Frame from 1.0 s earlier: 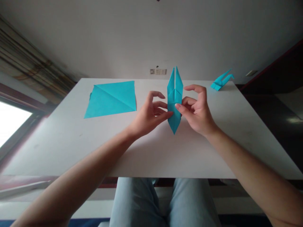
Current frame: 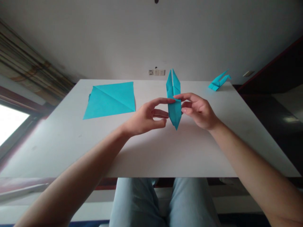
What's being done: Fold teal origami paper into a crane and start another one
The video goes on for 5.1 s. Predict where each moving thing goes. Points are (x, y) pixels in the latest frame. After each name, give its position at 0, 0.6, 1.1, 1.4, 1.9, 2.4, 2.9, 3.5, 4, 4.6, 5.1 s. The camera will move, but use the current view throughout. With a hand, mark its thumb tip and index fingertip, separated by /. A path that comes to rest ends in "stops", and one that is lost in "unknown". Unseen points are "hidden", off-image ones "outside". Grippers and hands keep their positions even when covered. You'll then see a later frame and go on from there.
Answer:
partly folded teal origami paper: (174, 101) (172, 103) (172, 103) (170, 104) (169, 105) (169, 104) (171, 108) (172, 108) (171, 106) (172, 107) (170, 110)
left hand: (169, 126)/(175, 103) (174, 108)/(171, 106) (175, 107)/(166, 105) (176, 110)/(169, 109) (168, 106)/(164, 107) (174, 107)/(160, 101) (170, 107)/(170, 100) (168, 111)/(171, 101) (176, 111)/(167, 109) (179, 113)/(166, 113) (179, 107)/(164, 113)
right hand: (176, 109)/(173, 99) (175, 107)/(173, 104) (169, 114)/(175, 102) (167, 118)/(173, 107) (168, 115)/(166, 110) (170, 114)/(166, 105) (175, 109)/(170, 101) (170, 116)/(170, 108) (169, 112)/(173, 107) (169, 112)/(179, 114) (166, 117)/(175, 111)

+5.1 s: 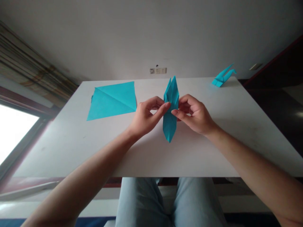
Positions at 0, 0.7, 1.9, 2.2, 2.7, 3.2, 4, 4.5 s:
partly folded teal origami paper: (171, 109) (172, 107) (170, 114) (169, 116) (167, 123) (174, 106) (176, 102) (171, 94)
left hand: (180, 106)/(165, 112) (181, 111)/(164, 112) (179, 107)/(163, 112) (179, 107)/(163, 112) (173, 94)/(160, 108) (181, 114)/(167, 114) (170, 105)/(161, 85) (174, 106)/(167, 110)
right hand: (167, 116)/(176, 110) (170, 111)/(181, 110) (165, 117)/(176, 114) (163, 121)/(172, 117) (161, 129)/(171, 124) (168, 114)/(173, 110) (174, 102)/(183, 114) (177, 104)/(179, 105)

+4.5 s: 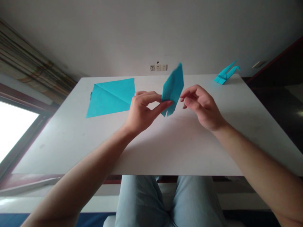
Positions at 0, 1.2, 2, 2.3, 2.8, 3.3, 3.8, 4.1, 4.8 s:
partly folded teal origami paper: (172, 91) (176, 117) (175, 117) (175, 116) (176, 115) (174, 107) (176, 104) (177, 104) (179, 107)
left hand: (175, 103)/(168, 108) (174, 108)/(176, 107) (178, 102)/(171, 104) (181, 105)/(169, 105) (184, 120)/(172, 119) (181, 111)/(163, 103) (184, 105)/(169, 109) (184, 110)/(168, 111) (175, 107)/(167, 111)
right hand: (179, 101)/(181, 103) (178, 106)/(178, 104) (181, 105)/(181, 107) (183, 104)/(182, 110) (180, 110)/(180, 115) (170, 119)/(177, 107) (171, 114)/(179, 108) (174, 111)/(182, 108) (178, 105)/(182, 105)

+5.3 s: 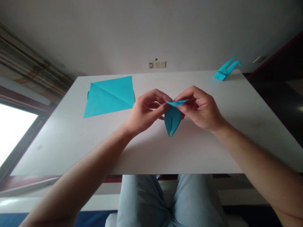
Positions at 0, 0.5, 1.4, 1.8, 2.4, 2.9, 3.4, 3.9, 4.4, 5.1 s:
partly folded teal origami paper: (174, 114) (174, 116) (176, 116) (176, 115) (175, 111) (174, 110) (170, 108) (171, 105) (172, 107) (169, 105)
left hand: (180, 106)/(169, 104) (182, 110)/(169, 105) (179, 106)/(170, 105) (178, 105)/(169, 106) (179, 109)/(167, 107) (182, 110)/(167, 106) (179, 117)/(170, 122) (173, 110)/(165, 115) (180, 104)/(168, 108) (169, 101)/(164, 106)
right hand: (170, 110)/(175, 103) (172, 115)/(175, 104) (178, 104)/(180, 106) (182, 106)/(182, 107) (175, 107)/(182, 97) (172, 106)/(174, 99) (172, 108)/(175, 102) (178, 103)/(185, 104) (174, 106)/(182, 108) (170, 109)/(175, 115)

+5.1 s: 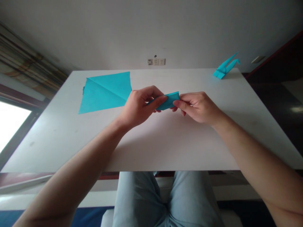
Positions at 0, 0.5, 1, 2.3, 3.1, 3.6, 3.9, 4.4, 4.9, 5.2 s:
partly folded teal origami paper: (168, 102) (167, 105) (165, 98) (168, 103) (170, 97) (169, 98) (169, 97) (170, 95) (175, 93) (175, 94)
left hand: (168, 98)/(163, 103) (172, 100)/(163, 105) (174, 96)/(159, 97) (178, 100)/(163, 106) (175, 91)/(170, 100) (180, 98)/(163, 99) (183, 104)/(164, 102) (180, 100)/(165, 101) (176, 102)/(166, 98) (172, 101)/(167, 100)
right hand: (168, 105)/(174, 113) (169, 103)/(179, 113) (168, 103)/(176, 109) (167, 106)/(177, 107) (169, 103)/(176, 91) (167, 107)/(178, 95) (167, 118)/(171, 101) (167, 113)/(170, 99) (168, 103)/(168, 102) (167, 104)/(170, 103)

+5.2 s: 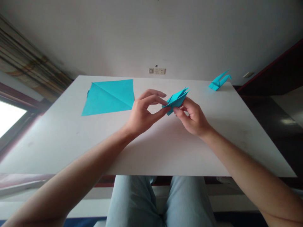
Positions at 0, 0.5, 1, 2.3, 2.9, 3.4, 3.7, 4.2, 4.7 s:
partly folded teal origami paper: (175, 102) (178, 105) (178, 111) (179, 113) (171, 114) (167, 114) (171, 112) (174, 105) (171, 104)
left hand: (172, 109)/(167, 107) (172, 110)/(168, 102) (174, 119)/(175, 109) (176, 117)/(179, 116) (176, 115)/(180, 114) (177, 118)/(180, 111) (176, 119)/(174, 107) (173, 108)/(169, 103) (177, 114)/(163, 106)
right hand: (167, 111)/(170, 110) (169, 115)/(168, 107) (174, 116)/(166, 107) (167, 117)/(169, 115) (165, 118)/(166, 115) (165, 119)/(161, 114) (168, 118)/(164, 112) (167, 113)/(169, 111) (171, 115)/(172, 105)

